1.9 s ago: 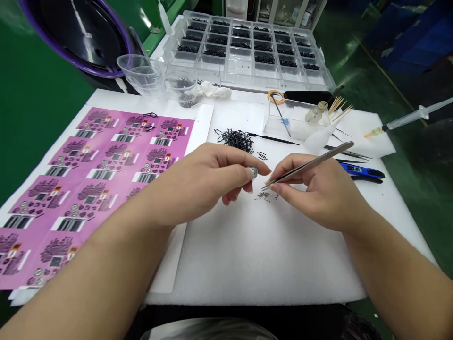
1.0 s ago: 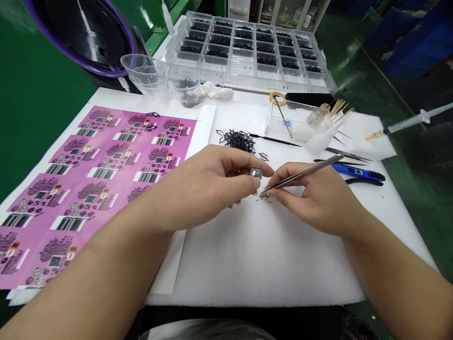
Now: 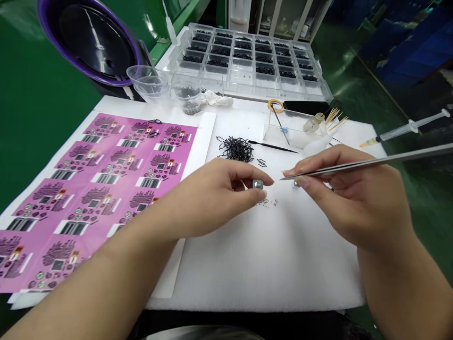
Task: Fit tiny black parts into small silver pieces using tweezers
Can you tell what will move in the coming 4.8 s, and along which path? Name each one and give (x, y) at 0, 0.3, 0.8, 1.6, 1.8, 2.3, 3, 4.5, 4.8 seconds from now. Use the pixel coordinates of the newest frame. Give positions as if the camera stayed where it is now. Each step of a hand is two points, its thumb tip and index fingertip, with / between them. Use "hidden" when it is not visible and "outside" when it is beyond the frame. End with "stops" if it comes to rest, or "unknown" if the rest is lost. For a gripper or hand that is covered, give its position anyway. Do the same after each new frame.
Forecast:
metal tweezers: (368, 163) (358, 198) (360, 194) (360, 197) (360, 196) (365, 185) (301, 177) (326, 167) (366, 171)
small silver piece: (258, 185) (267, 198) (266, 201) (265, 199) (264, 200) (263, 202) (250, 182) (246, 178) (257, 185)
left hand: (268, 190)/(273, 185) (273, 205)/(283, 204) (269, 208)/(274, 218) (268, 208)/(272, 218) (269, 208)/(275, 216) (265, 202)/(274, 219) (246, 183)/(267, 186) (251, 187)/(261, 183) (266, 190)/(273, 193)
right hand: (297, 183)/(300, 175) (298, 206)/(303, 199) (292, 206)/(298, 199) (291, 203)/(293, 199) (289, 207)/(290, 200) (288, 205)/(299, 197) (274, 196)/(270, 193) (280, 186)/(282, 182) (294, 187)/(297, 178)

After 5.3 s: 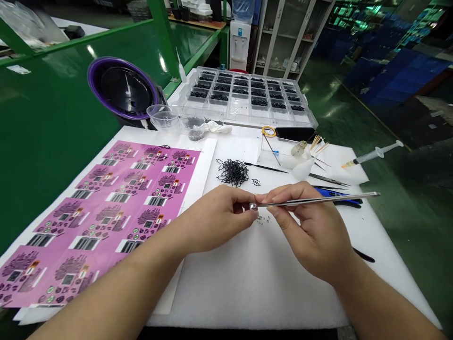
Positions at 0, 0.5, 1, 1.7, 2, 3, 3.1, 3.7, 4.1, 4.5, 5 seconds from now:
metal tweezers: (319, 200) (315, 201) (315, 203) (315, 201) (320, 208) (298, 194) (294, 195) (305, 226) (295, 229) (288, 230) (286, 230)
small silver piece: hidden hidden hidden hidden hidden (288, 200) (287, 201) (263, 205) (261, 208) stops
left hand: (258, 213)/(261, 222) (257, 212)/(261, 219) (257, 212)/(264, 215) (256, 216)/(270, 215) (257, 214)/(272, 220) (254, 211)/(264, 205) (255, 211)/(263, 206) (259, 215)/(268, 222) (258, 216)/(261, 229) stops
right hand: (273, 211)/(272, 205) (272, 212)/(270, 204) (271, 211)/(270, 203) (269, 213)/(269, 207) (272, 215)/(274, 212) (292, 202)/(289, 207) (291, 202)/(287, 206) (274, 214)/(263, 206) stops

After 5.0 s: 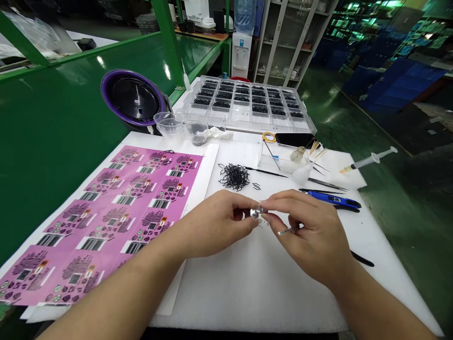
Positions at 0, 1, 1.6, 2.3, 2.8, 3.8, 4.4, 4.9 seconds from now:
metal tweezers: (285, 231) (282, 230) (283, 230) (300, 195) (327, 189) (338, 218) stops
small silver piece: (260, 210) (259, 210) (260, 210) (278, 195) (281, 201) stops
left hand: (261, 218)/(261, 230) (259, 220)/(261, 232) (259, 220)/(261, 232) (253, 215)/(269, 213) (262, 219)/(269, 210) (273, 224)/(269, 219) stops
right hand: (272, 215)/(260, 209) (272, 215)/(260, 211) (272, 215)/(261, 213) (284, 201)/(281, 199) (314, 180)/(300, 192) (289, 223)/(288, 210) (286, 224)/(281, 210) (286, 226)/(283, 211)

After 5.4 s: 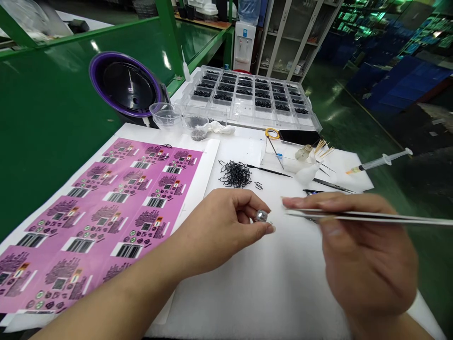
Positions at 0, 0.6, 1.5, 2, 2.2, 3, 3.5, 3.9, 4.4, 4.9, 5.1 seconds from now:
metal tweezers: (368, 217) (292, 197) (307, 211) (295, 185) (319, 213) (316, 254) (321, 255) (317, 256) (298, 178) (251, 169) (263, 163)
small silver piece: (261, 216) (256, 207) (261, 214) (255, 208) (259, 213) (260, 222) (262, 223) (261, 222) (238, 186) (245, 195) (247, 203)
small silver piece: (286, 202) (286, 199) (274, 209) (285, 193) (285, 208) (265, 223) (266, 222) (266, 223) hidden hidden hidden
left hand: (275, 226)/(267, 220) (265, 216)/(268, 207) (269, 222)/(274, 226) (268, 217)/(269, 208) (267, 222)/(274, 217) (262, 230)/(252, 244) (262, 233)/(260, 246) (264, 231)/(264, 246) (253, 194)/(253, 185) (256, 206)/(260, 194) (261, 214)/(263, 202)
right hand: (326, 218)/(327, 205) (287, 204)/(280, 200) (279, 215)/(272, 205) (286, 196)/(285, 194) (288, 211)/(285, 203) (278, 227)/(267, 222) (280, 229)/(272, 222) (279, 231)/(270, 226) (288, 193)/(294, 193) (254, 185)/(259, 187) (264, 174)/(270, 179)

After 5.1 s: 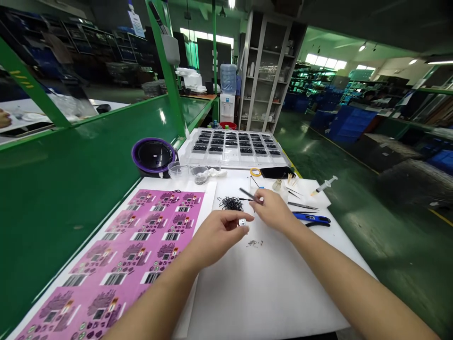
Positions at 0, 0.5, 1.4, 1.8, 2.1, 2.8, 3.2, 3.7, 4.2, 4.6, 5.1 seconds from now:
metal tweezers: (251, 195) (269, 198) (262, 220) (262, 218) (271, 223) stops
small silver piece: (242, 223) (247, 227) (249, 232) stops
left hand: (250, 227)/(253, 222) (256, 230)/(257, 225) (253, 236)/(258, 238) (253, 236)/(259, 241) (254, 236)/(250, 247) (251, 237)/(251, 248) stops
right hand: (252, 204)/(257, 207) (260, 210)/(264, 214) (263, 223)/(256, 228) (258, 223)/(250, 221) (257, 228)/(250, 220) (259, 230)/(249, 221) stops

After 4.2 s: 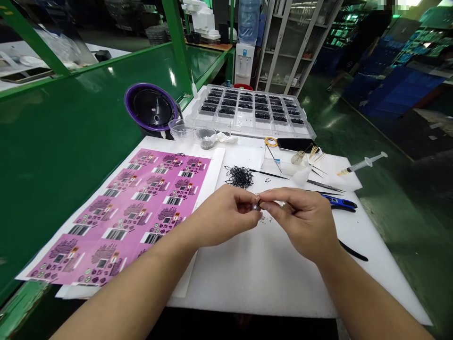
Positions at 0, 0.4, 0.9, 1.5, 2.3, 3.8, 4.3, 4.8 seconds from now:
metal tweezers: (289, 208) (285, 205) (286, 206) (286, 204) (307, 217) (288, 209) (305, 178) (283, 185)
left hand: (259, 216)/(259, 226) (258, 215)/(256, 225) (258, 216)/(256, 226) (260, 216)/(259, 226) (255, 218)/(248, 227) (254, 217)/(259, 223) (234, 204)/(240, 206) (253, 195)/(262, 193)
right hand: (270, 208)/(257, 198) (268, 208)/(258, 199) (268, 209)/(259, 200) (268, 208)/(259, 199) (269, 211)/(265, 204) (262, 208)/(258, 199) (280, 182)/(279, 174) (263, 198)/(262, 199)

